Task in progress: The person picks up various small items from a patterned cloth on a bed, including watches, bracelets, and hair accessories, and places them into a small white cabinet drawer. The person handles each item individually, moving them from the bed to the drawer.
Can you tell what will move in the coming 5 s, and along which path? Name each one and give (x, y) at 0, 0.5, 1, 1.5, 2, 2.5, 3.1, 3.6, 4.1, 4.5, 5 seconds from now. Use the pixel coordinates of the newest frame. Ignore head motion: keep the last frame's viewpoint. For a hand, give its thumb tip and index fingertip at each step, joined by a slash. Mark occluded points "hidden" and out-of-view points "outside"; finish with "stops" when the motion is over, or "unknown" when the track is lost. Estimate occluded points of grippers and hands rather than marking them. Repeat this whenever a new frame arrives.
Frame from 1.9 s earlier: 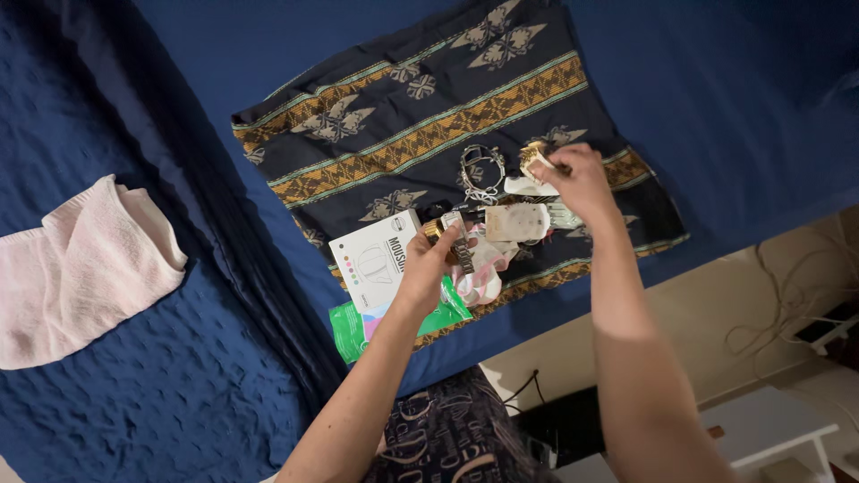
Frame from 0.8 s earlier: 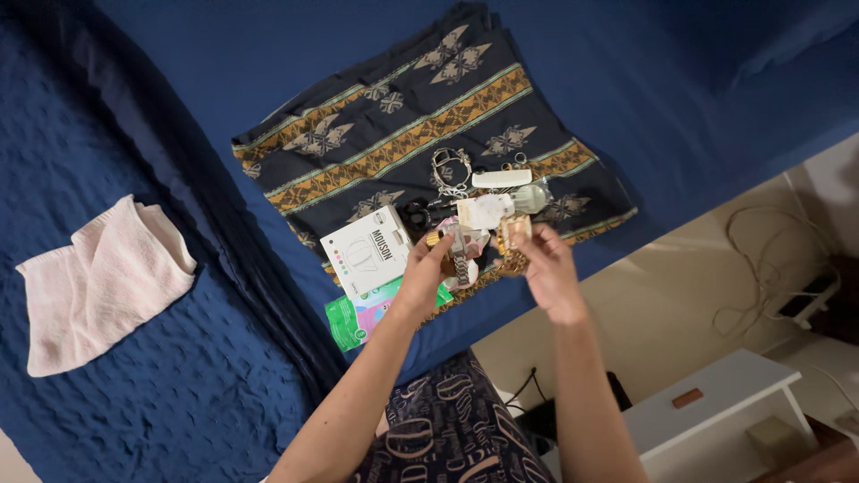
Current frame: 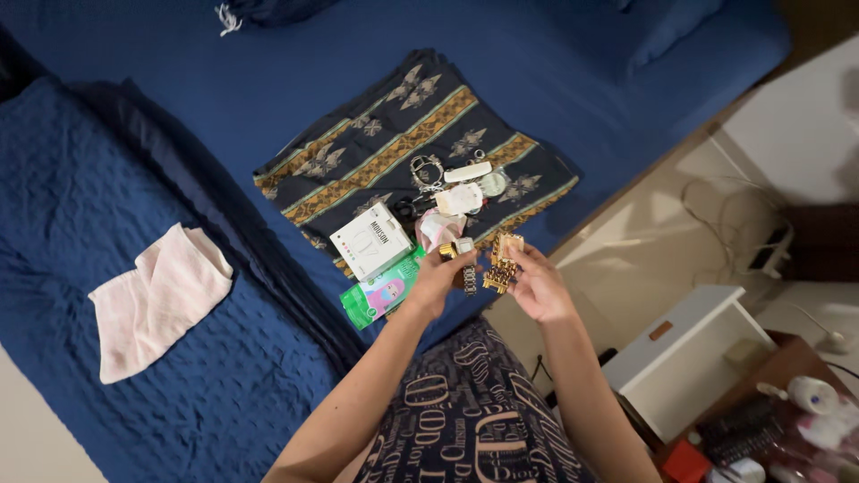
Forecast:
rose-gold square-faced watch: (505, 259) (554, 240) (587, 243) (606, 261) (613, 268) (619, 278) (658, 317) (700, 336) (714, 319) (701, 293) (688, 278)
silver metal-link watch: (466, 259) (506, 248) (539, 242) (566, 254) (572, 259) (576, 271) (596, 279) (644, 291) (676, 276) (689, 262) (683, 255)
yellow-gold metal watch: (447, 251) (487, 233) (520, 223) (548, 235) (555, 242) (560, 252) (581, 257) (634, 268) (669, 256) (681, 244) (675, 240)
left hand: (472, 254)/(466, 241) (520, 244)/(513, 238) (551, 241)/(546, 231) (578, 251)/(572, 243) (589, 253)/(579, 248) (592, 270)/(585, 264) (610, 276)/(602, 269) (656, 284)/(653, 282) (687, 271)/(680, 269) (698, 257)/(689, 256) (692, 250)/(685, 249)
right hand: (514, 247)/(509, 242) (564, 233)/(558, 227) (597, 239)/(595, 229) (619, 261)/(612, 251) (620, 272)/(617, 266) (631, 281)/(628, 276) (672, 323)/(672, 316) (716, 345)/(713, 342) (720, 327)/(717, 327) (698, 298)/(698, 298) (684, 281)/(686, 287)

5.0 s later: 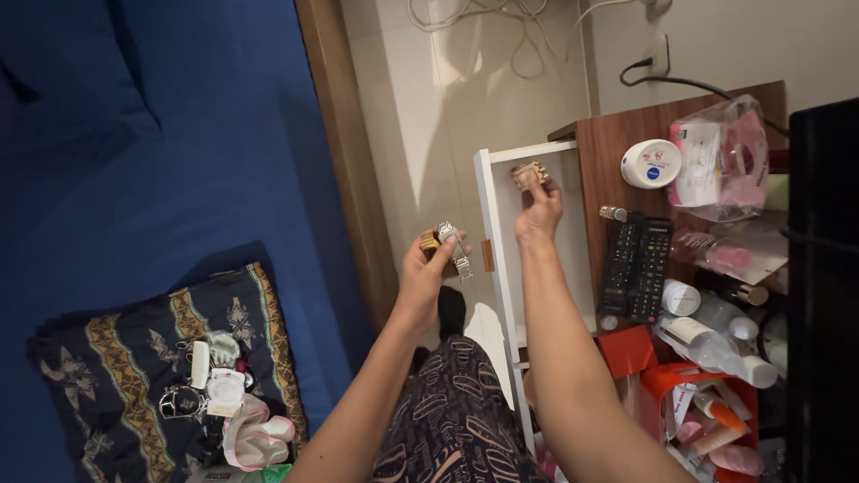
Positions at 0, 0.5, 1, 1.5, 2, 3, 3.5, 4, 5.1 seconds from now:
rose-gold square-faced watch: (529, 176) (509, 179) stops
silver metal-link watch: (454, 246) (463, 240) (466, 240) (467, 242) (469, 242) (510, 244) (502, 248) (503, 245) (533, 186)
yellow-gold metal watch: (428, 243) (438, 238) (441, 237) (441, 238) (445, 237) (455, 264) (467, 260) (468, 249) (456, 246)
left hand: (451, 238)/(453, 229) (459, 235)/(461, 228) (462, 234)/(463, 228) (460, 235)/(462, 227) (464, 235)/(466, 228) (461, 254)/(469, 258) (475, 249)/(480, 253) (485, 246)/(485, 242) (468, 243)/(469, 240)
right hand: (532, 175)/(543, 174) (515, 179)/(523, 178) (506, 180)/(521, 178) (511, 191)/(514, 184) (520, 203)/(516, 197) (514, 243)/(506, 238) (509, 247)/(504, 245) (506, 248)/(501, 240) (548, 181)/(545, 187)

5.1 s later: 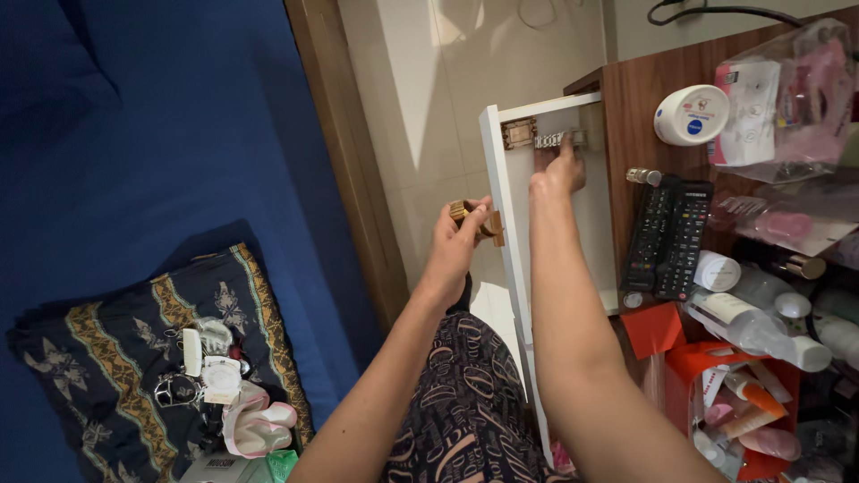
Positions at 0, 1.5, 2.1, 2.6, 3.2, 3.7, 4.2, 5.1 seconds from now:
silver metal-link watch: (553, 140) (549, 126) stops
yellow-gold metal watch: (464, 213) (464, 212) (464, 214) (464, 211) (468, 198) (470, 196) (509, 198) (557, 160)
left hand: (478, 209)/(479, 205) (480, 209)/(482, 206) (480, 208)/(482, 206) (479, 206)/(481, 204) (473, 195)/(481, 191) (476, 193)/(487, 198) (517, 204)/(506, 190) (504, 205)/(496, 188)
right hand: (570, 133)/(566, 140) (552, 128)/(553, 128) (550, 121)/(561, 127) (553, 132)/(557, 134) (535, 146)/(540, 150) (497, 220)/(489, 205) (511, 216)/(504, 204) (560, 159)/(560, 158)

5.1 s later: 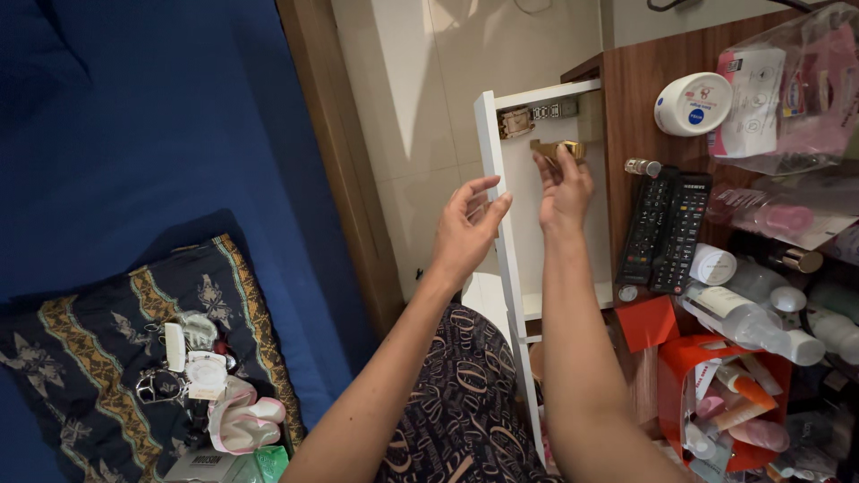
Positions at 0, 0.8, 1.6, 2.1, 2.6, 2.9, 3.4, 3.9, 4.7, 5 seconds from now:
yellow-gold metal watch: (560, 150) (543, 135) (560, 126) (576, 132) (576, 132) (576, 132) (576, 132) (576, 132) (576, 132) hidden
pink and white socks: (246, 417) (246, 417) (246, 417) (246, 417) (246, 417) (246, 417) (246, 417) (246, 417) outside outside
left hand: (506, 197)/(497, 179) (502, 200)/(493, 183) (499, 202)/(489, 183) (482, 214)/(473, 195) (423, 286)/(416, 259) (321, 397)/(321, 358) outside/(199, 479) outside outside outside
right hand: (563, 149)/(563, 148) (550, 129)/(546, 132) (548, 127)/(556, 133) (546, 158)/(559, 154) (499, 219)/(514, 202) (417, 291)/(435, 264) (230, 447)/(250, 406) outside outside outside

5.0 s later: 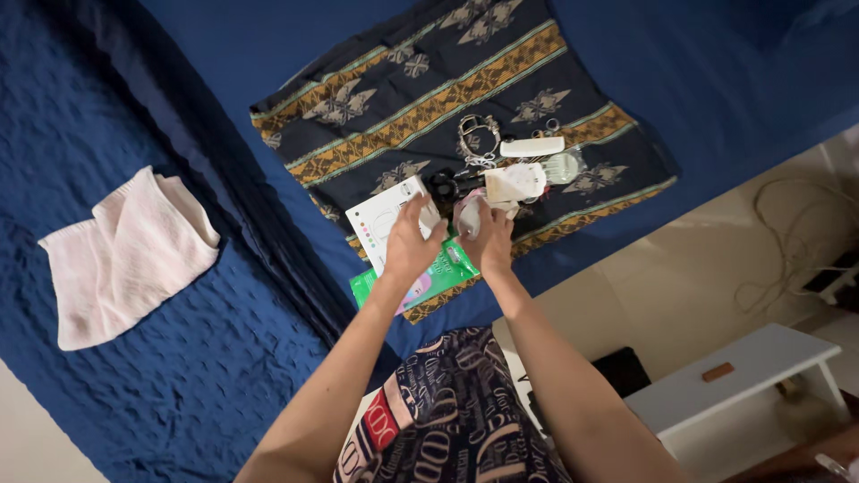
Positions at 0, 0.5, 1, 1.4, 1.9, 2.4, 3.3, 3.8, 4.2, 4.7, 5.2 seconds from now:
pink and white socks: (470, 217) (543, 231) (511, 228) (463, 244) (479, 232) (457, 223) stops
white Mouson box: (391, 221) (401, 212) (407, 209) (399, 205) (393, 203) stops
white carded accessory packet: (514, 182) (514, 182) (514, 182) (514, 182) (514, 182) (553, 177) (491, 193) (489, 195) (485, 198) (558, 140) (558, 140)
black round-faced watch: hidden hidden hidden hidden hidden hidden (543, 178) (537, 178) (534, 200) (565, 254) (637, 288)
left hand: (442, 224)/(425, 197) (453, 228)/(443, 180) (459, 228)/(449, 174) (449, 231)/(408, 160) (442, 227)/(402, 162) (436, 219)/(396, 159) (487, 243)/(493, 212) (486, 244)/(493, 208) (497, 241)/(497, 193) (551, 289)/(554, 237) (641, 321)/(634, 286)
right hand: (462, 237)/(480, 197) (554, 225)/(552, 215) (521, 211)/(520, 197) (457, 262)/(456, 238) (476, 252)/(473, 238) (533, 195)/(563, 192) (519, 200)/(530, 191) (534, 192)/(541, 167) (519, 210)/(539, 188) (546, 261)/(576, 244) (701, 316)/(678, 300)

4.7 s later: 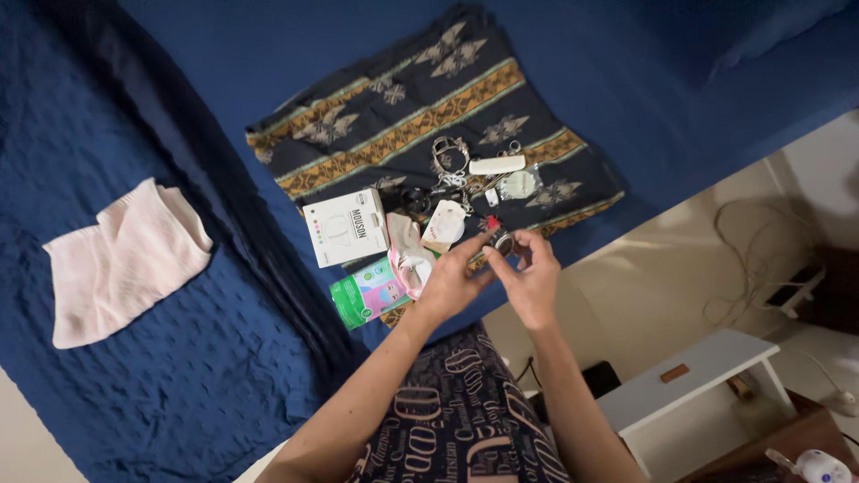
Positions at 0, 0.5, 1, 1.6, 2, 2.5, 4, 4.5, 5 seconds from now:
black round-faced watch: (502, 244) (551, 259) (606, 254) (632, 247) (671, 271) (715, 305) (778, 349) (745, 312) (716, 297)
left hand: (493, 271)/(492, 230) (554, 281)/(549, 258) (609, 271)/(604, 253) (635, 263)/(635, 235) (675, 286)/(678, 242) (728, 317)/(735, 296) (826, 329)/(830, 309) (823, 306)/(826, 293) (804, 293)/(807, 280)
right hand: (489, 251)/(510, 237) (589, 268)/(578, 266) (633, 266)/(592, 270) (665, 241)/(644, 228) (697, 271)/(684, 254) (729, 316)/(724, 299) (775, 356)/(774, 352) (744, 313)/(743, 313) (717, 297)/(716, 298)

